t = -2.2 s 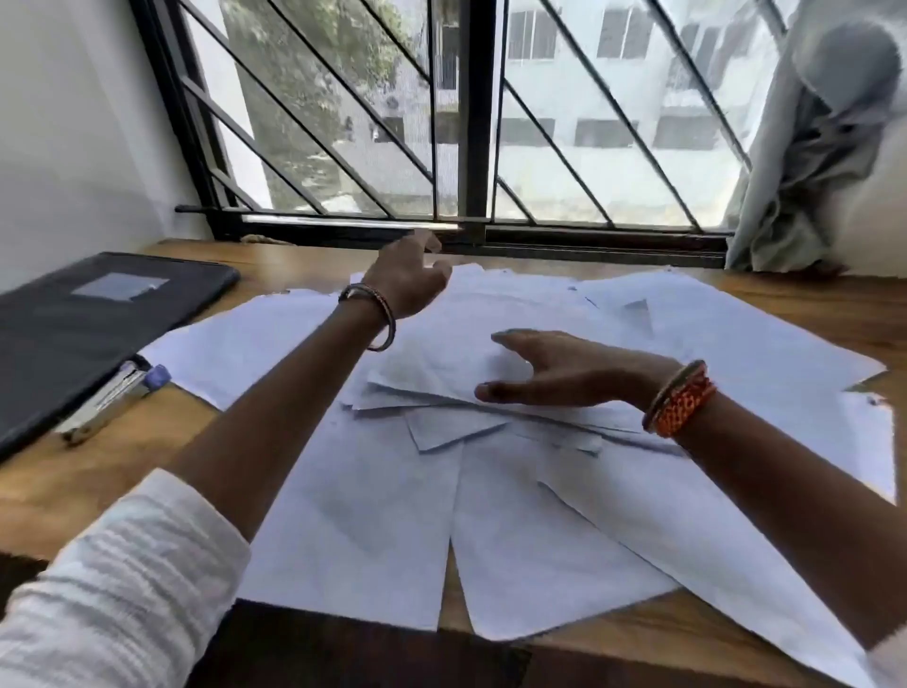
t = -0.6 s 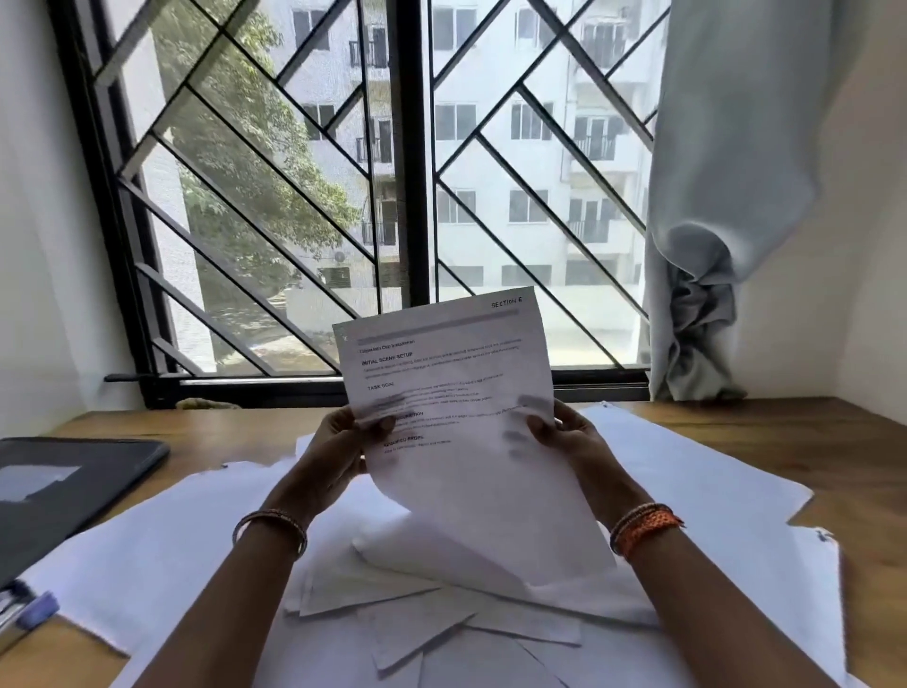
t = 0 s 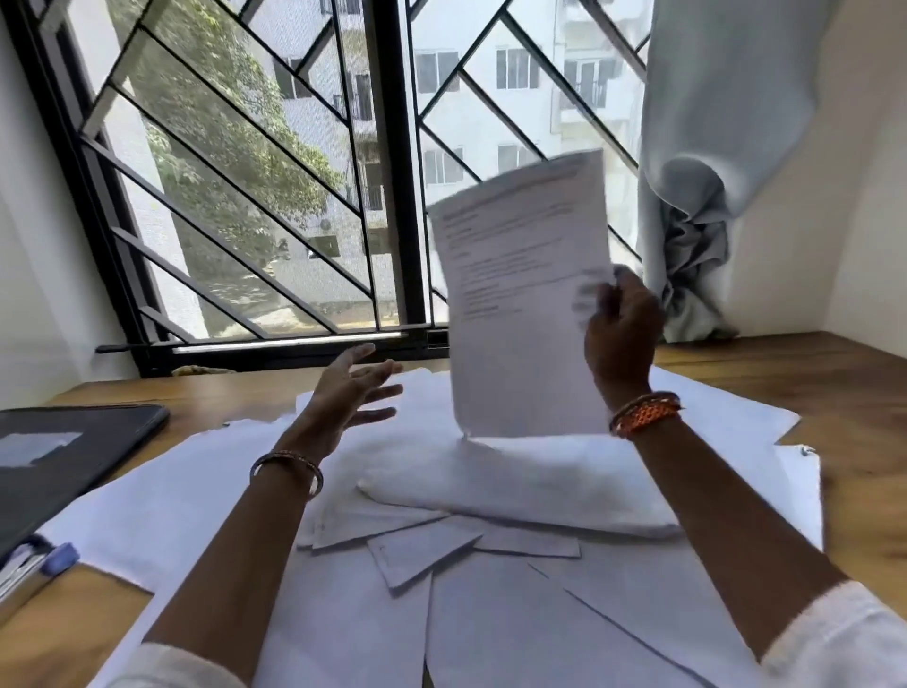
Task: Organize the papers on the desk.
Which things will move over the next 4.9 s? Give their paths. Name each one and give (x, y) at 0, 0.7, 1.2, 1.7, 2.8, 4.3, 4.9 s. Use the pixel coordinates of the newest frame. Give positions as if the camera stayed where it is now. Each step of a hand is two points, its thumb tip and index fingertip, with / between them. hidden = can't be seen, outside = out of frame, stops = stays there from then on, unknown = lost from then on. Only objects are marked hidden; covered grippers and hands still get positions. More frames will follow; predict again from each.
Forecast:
printed sheet with grey header stripe: (527, 305) (687, 441) stops
creased printed sheet with rounded corners: (517, 479) (517, 479) (426, 484) (461, 463) (398, 557) (456, 463) (518, 348)
left hand: (395, 364)/(385, 346) (360, 430)/(365, 414) (357, 398)/(369, 409) (385, 380)/(383, 346) (416, 511)/(398, 463) (390, 401)/(395, 399) (414, 386)/(414, 393)
right hand: (613, 290)/(596, 271) (458, 504)/(467, 421) (433, 482)/(420, 490) (503, 369)/(493, 347) (491, 445)/(489, 458) (508, 393)/(500, 388) (566, 386)/(558, 369)

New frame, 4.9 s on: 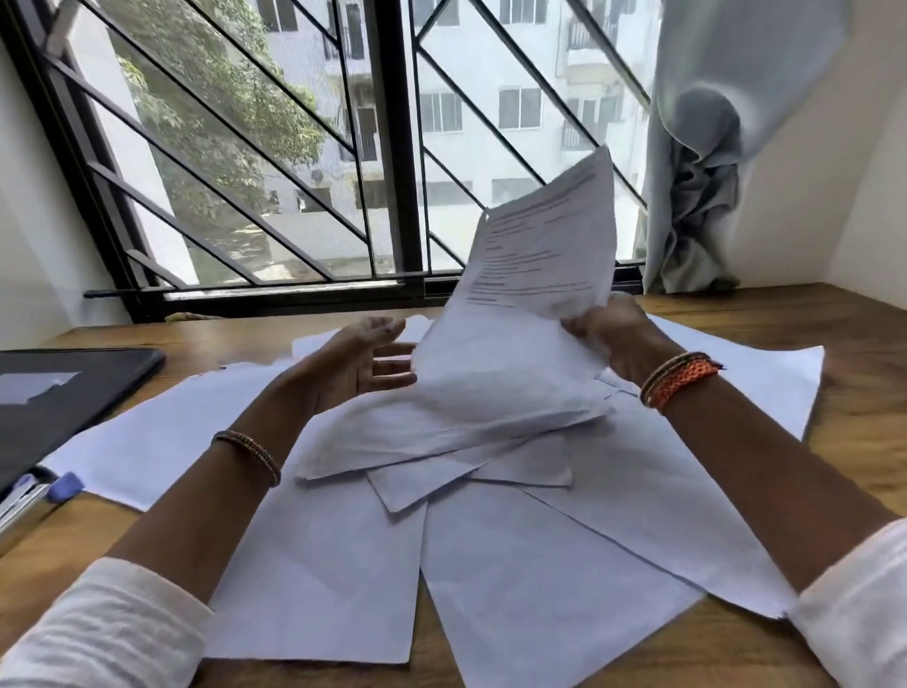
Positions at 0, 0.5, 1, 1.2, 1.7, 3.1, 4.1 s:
creased printed sheet with rounded corners: (517, 291) (333, 238) (303, 319) (284, 323) (168, 202) (400, 357) (263, 317)
"Finalize Oil Bottle Refill" sheet: (439, 418) (439, 418) (399, 388) (400, 421) (358, 300) (686, 268) (629, 356)
left hand: (412, 323)/(412, 332) (279, 276)/(278, 251) (239, 358)/(240, 332) (216, 345)/(211, 326) (248, 302)/(260, 323) (338, 350)/(337, 330) (178, 346)/(160, 332)
right hand: (565, 326)/(557, 310) (454, 331)/(443, 331) (416, 425)/(396, 426) (409, 419)/(444, 428) (396, 174)/(388, 198) (657, 297)/(617, 274) (385, 412)/(412, 414)

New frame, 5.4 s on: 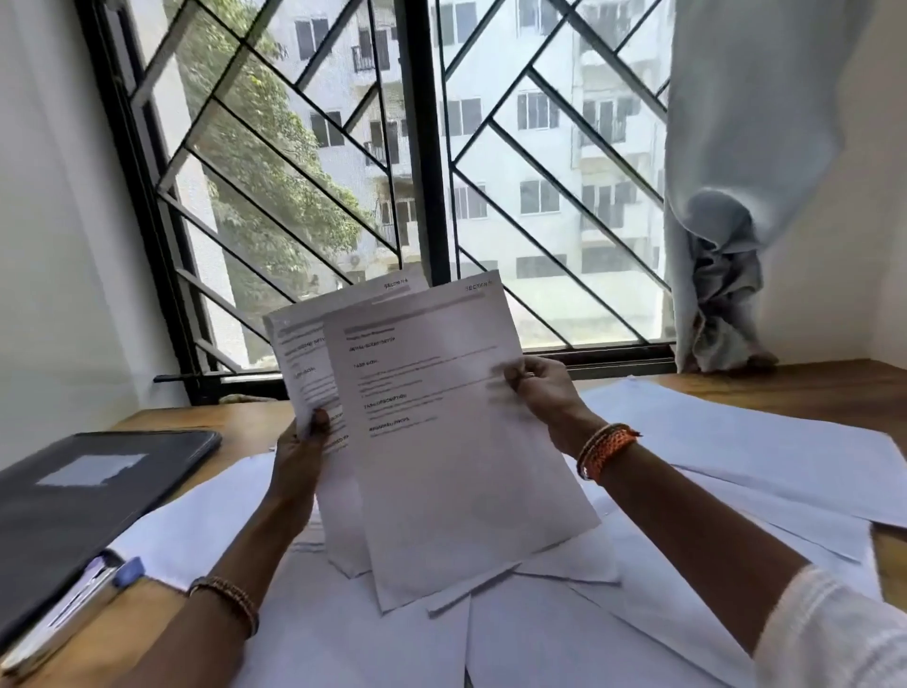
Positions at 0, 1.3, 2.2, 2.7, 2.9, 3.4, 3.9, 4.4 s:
creased printed sheet with rounded corners: (323, 383) (310, 414) (342, 408) (324, 320) (324, 329) (328, 334) (343, 326) (323, 332)
printed sheet with short text sections: (453, 433) (708, 436) stops
"Clean Glasses and Store in Case" sheet: hidden (468, 525) (503, 529) (440, 468) (443, 475) (458, 501) (447, 494) (420, 491)
left hand: (326, 409)/(340, 405) (231, 428)/(229, 421) (267, 415)/(277, 403) (303, 417)/(325, 412) (308, 406)/(329, 407) (307, 397)/(327, 393) (346, 411)/(347, 403) (320, 407)/(323, 400)
right hand: (514, 388)/(506, 384) (454, 610)/(438, 508) (475, 524)/(479, 547) (453, 358)/(440, 361) (460, 368)/(451, 375) (470, 369)/(467, 372) (468, 378)/(459, 380) (457, 423)/(446, 416)

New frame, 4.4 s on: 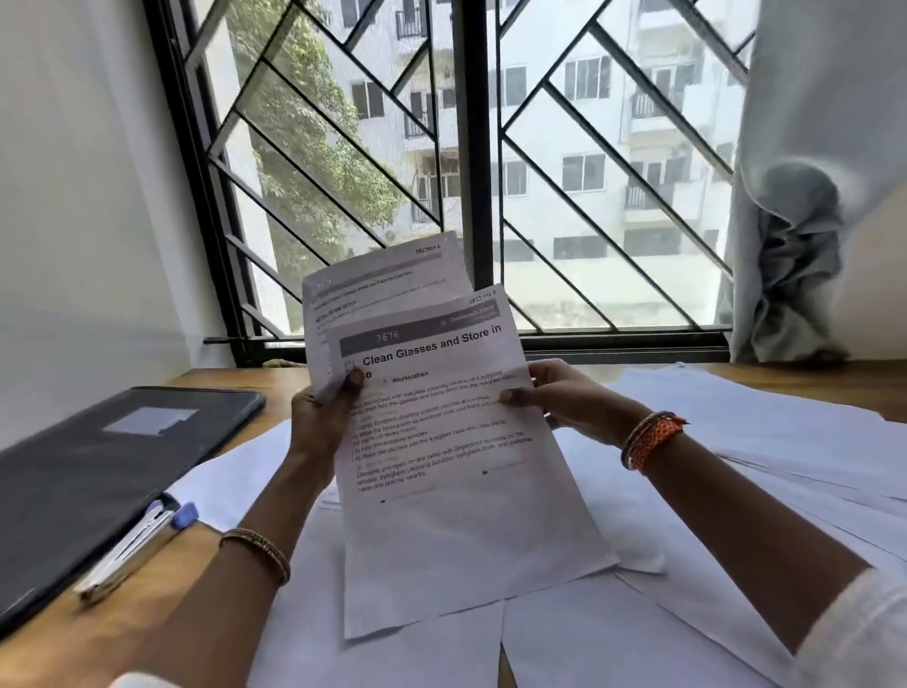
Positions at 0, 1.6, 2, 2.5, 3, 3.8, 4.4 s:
creased printed sheet with rounded corners: (368, 298) (309, 375) (363, 431) (355, 399) (352, 423) (311, 414) (341, 414)
"Clean Glasses and Store in Case" sheet: (461, 461) (779, 459) stops
printed sheet with bold subheadings: hidden (534, 485) (516, 482) (562, 391) (483, 403) (445, 375) (486, 380)
left hand: (363, 372)/(366, 366) (295, 390)/(287, 400) (308, 407)/(290, 410) (301, 371)/(302, 362) (371, 379)/(361, 361) (327, 392)/(312, 363) (352, 394)/(328, 374)
right hand: (499, 396)/(488, 389) (486, 527)/(503, 477) (499, 491)/(479, 477) (510, 326)/(483, 313) (375, 298)/(367, 281) (475, 305)/(474, 309) (525, 327)/(526, 326)

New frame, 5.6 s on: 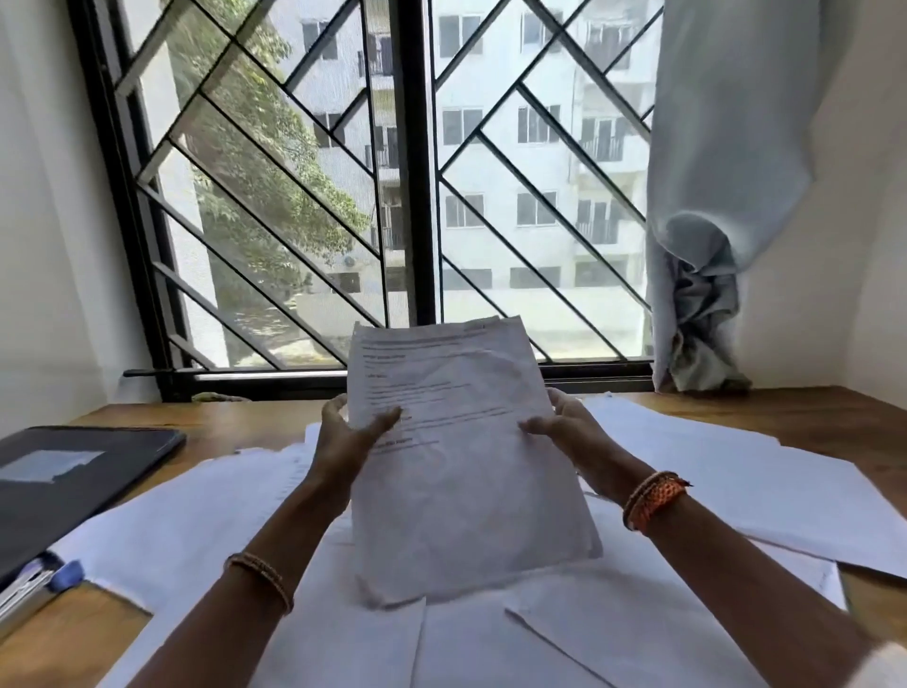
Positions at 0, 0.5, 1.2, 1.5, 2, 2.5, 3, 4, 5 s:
creased printed sheet with rounded corners: (461, 454) (422, 457) (444, 486) (434, 463) (388, 367) (365, 334) (345, 293) (406, 387) (491, 421)
"Clean Glasses and Store in Case" sheet: (694, 454) (694, 454) (684, 458) (637, 414) (536, 466) (484, 450) (470, 401) (634, 359) hidden
left hand: (403, 409)/(373, 401) (386, 455)/(389, 436) (395, 479)/(396, 458) (385, 453)/(378, 435) (398, 410)/(402, 403) (386, 416)/(375, 399) (373, 392)/(363, 379) (344, 379)/(338, 379) (411, 409)/(427, 401)
right hand: (516, 418)/(513, 403) (547, 457)/(566, 413) (623, 472)/(615, 469) (586, 306)/(568, 319) (537, 321)/(534, 329) (533, 410)/(527, 412) (548, 384)/(549, 385) (706, 383)/(713, 383) (547, 440)/(537, 414)

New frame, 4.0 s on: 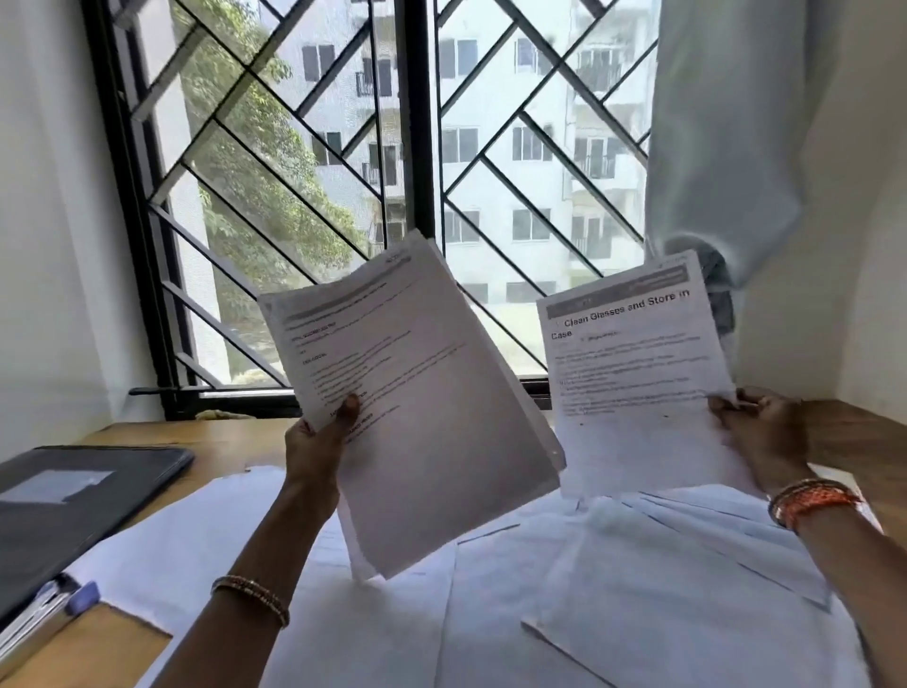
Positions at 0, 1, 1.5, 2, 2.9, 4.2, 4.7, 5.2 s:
creased printed sheet with rounded corners: (418, 404) (502, 438) (483, 455) (453, 510) (417, 467) (414, 448) (446, 445) (482, 462)
printed sheet with short text sections: hidden (709, 487) (709, 487) (673, 474) (558, 493) (572, 461) (685, 395) (594, 476)
left hand: (358, 397)/(352, 398) (425, 426)/(439, 418) (425, 425)/(441, 427) (418, 492)/(408, 484) (414, 464)/(407, 460) (401, 450)/(392, 447) (402, 444)/(396, 432) (433, 449)/(423, 426)
right hand: (708, 399)/(715, 399) (557, 456)/(546, 431) (547, 442)/(535, 459) (624, 489)/(649, 487) (603, 489)/(594, 476) (609, 460)/(608, 450) (730, 415)/(730, 409) (608, 411)/(577, 433)

